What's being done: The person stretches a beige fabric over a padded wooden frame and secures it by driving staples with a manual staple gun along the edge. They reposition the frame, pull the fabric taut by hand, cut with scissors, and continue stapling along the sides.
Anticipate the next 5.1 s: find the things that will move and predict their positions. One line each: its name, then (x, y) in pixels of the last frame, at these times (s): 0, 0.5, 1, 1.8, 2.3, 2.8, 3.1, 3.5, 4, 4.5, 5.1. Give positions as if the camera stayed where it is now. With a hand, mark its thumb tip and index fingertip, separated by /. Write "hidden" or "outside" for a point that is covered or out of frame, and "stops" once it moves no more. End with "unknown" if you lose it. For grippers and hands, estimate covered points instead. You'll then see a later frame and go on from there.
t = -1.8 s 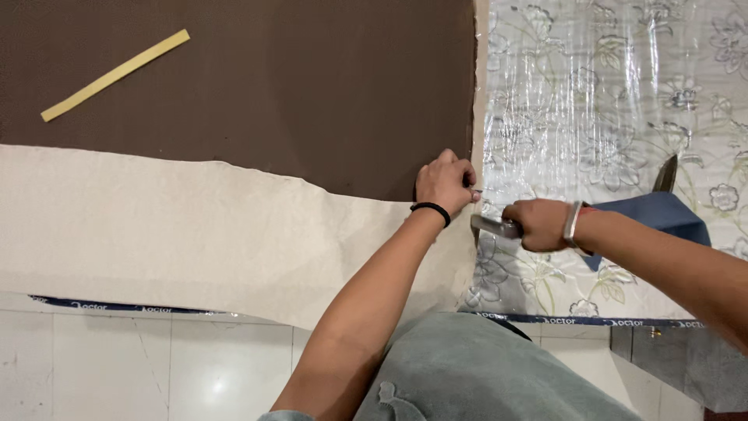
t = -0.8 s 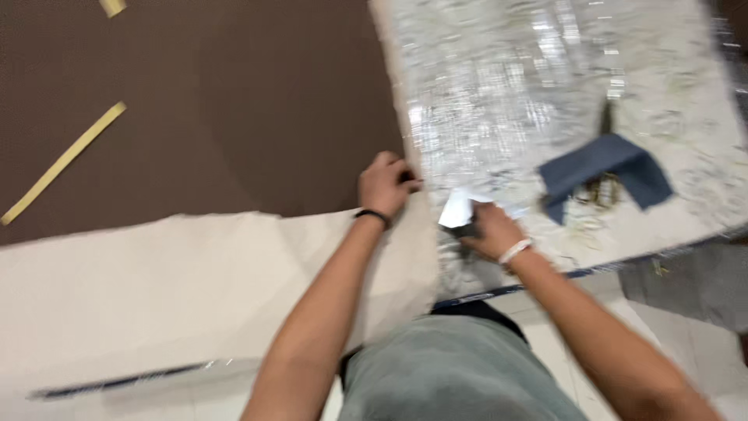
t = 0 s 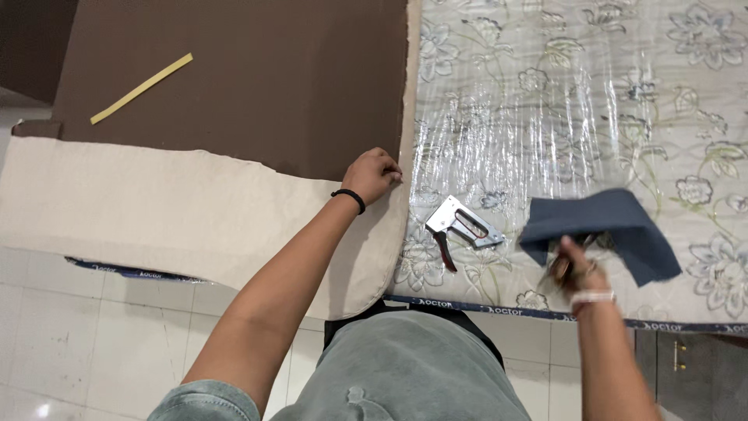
metal staple gun: (458, 227) (458, 227) (458, 227) (458, 227) (458, 227) (458, 227) (458, 227) (419, 214) (427, 234) (377, 216) (371, 214)
brass-handled scissors: (568, 260) (499, 249) (563, 161) (463, 202) (430, 180) (537, 175) (538, 191) (517, 204) stops
blue fabric offcut with beige back: (598, 225) (497, 191) (441, 163) stops
large beige upholstery fabric: (199, 216) (189, 208) (184, 208) (183, 209) (187, 210) (189, 208) (189, 208) (185, 207) (177, 217) (175, 217) (172, 213)
tiny fabric snippet: hidden hidden hidden hidden hidden (341, 161) (340, 207) (344, 218) (348, 231) stops
left hand: (397, 176)/(397, 174) (401, 178)/(399, 172) (413, 170)/(415, 153) (404, 176)/(406, 172) (405, 172)/(408, 169) (352, 162)/(352, 158) (350, 214)/(355, 203) (389, 197)/(382, 182) (413, 200)/(408, 197) (422, 211)/(417, 205) (423, 210)/(416, 205)
right hand: (560, 241)/(561, 249) (497, 290)/(511, 294) (544, 205)/(574, 217) (495, 230)/(512, 217) (459, 202)/(476, 189) (523, 197)/(538, 204) (515, 230)/(533, 220) (430, 244)/(460, 222) (469, 263)/(472, 263) (439, 247)/(451, 260) (429, 258)/(441, 269)

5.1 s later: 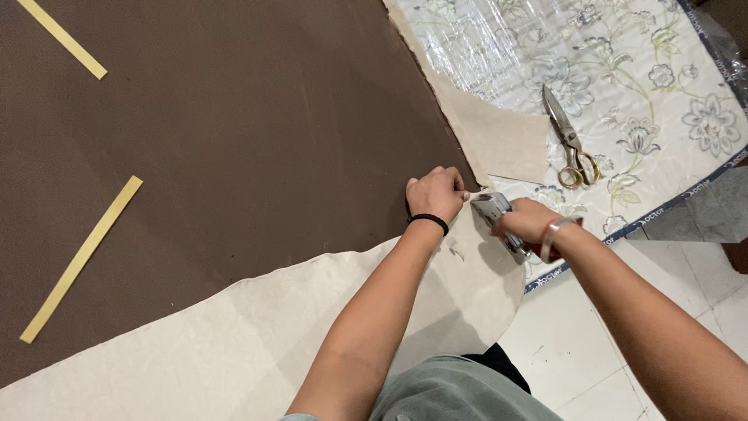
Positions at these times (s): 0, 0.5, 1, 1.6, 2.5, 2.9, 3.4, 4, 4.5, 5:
metal staple gun: (499, 220) (485, 206) (479, 203) (453, 240) (493, 252) (482, 228) (478, 223) (457, 225) (460, 233) (453, 227)
large beige upholstery fabric: (257, 357) (253, 355) (251, 360) (245, 365) stops
left hand: (468, 194)/(457, 193) (438, 207)/(427, 204) (429, 225)/(423, 229) (430, 209)/(424, 212) (447, 214)/(437, 208) (450, 210)/(444, 208) (446, 206)/(443, 204) (434, 203)/(438, 201) (422, 194)/(428, 188) (422, 196)/(429, 188)
right hand: (496, 232)/(506, 235) (480, 221)/(492, 219) (476, 221)/(486, 217) (441, 249)/(457, 254) (480, 265)/(489, 264) (469, 234)/(485, 241) (472, 235)/(482, 231) (453, 237)/(469, 233) (459, 245)/(465, 243) (454, 247)/(468, 245)

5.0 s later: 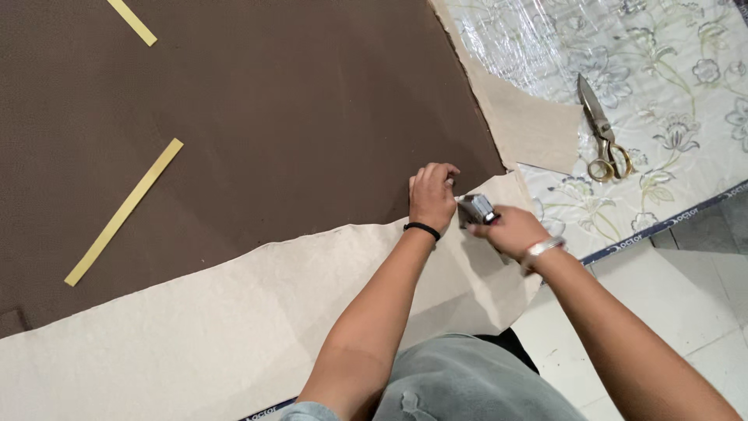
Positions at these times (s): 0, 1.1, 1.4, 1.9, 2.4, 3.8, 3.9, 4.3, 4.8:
metal staple gun: (477, 213) (470, 220) (479, 233) (453, 253) (445, 230) (434, 242) (424, 247) (421, 230) (412, 250)
large beige upholstery fabric: (263, 325) (262, 306) (245, 320) (253, 326) (252, 326) stops
left hand: (448, 180)/(455, 173) (402, 209)/(388, 205) (407, 205)/(403, 208) (434, 210)/(424, 198) (430, 206)/(427, 202) (398, 212)/(394, 213) (400, 212)/(395, 214) (396, 208)/(397, 206) (381, 224)/(372, 220)
right hand: (476, 234)/(491, 233) (466, 237)/(485, 239) (477, 251)/(493, 244) (439, 255)/(448, 267) (437, 242)/(448, 241) (423, 248)/(433, 257) (415, 249)/(424, 259) (416, 246)/(429, 247) (403, 255)/(410, 261)

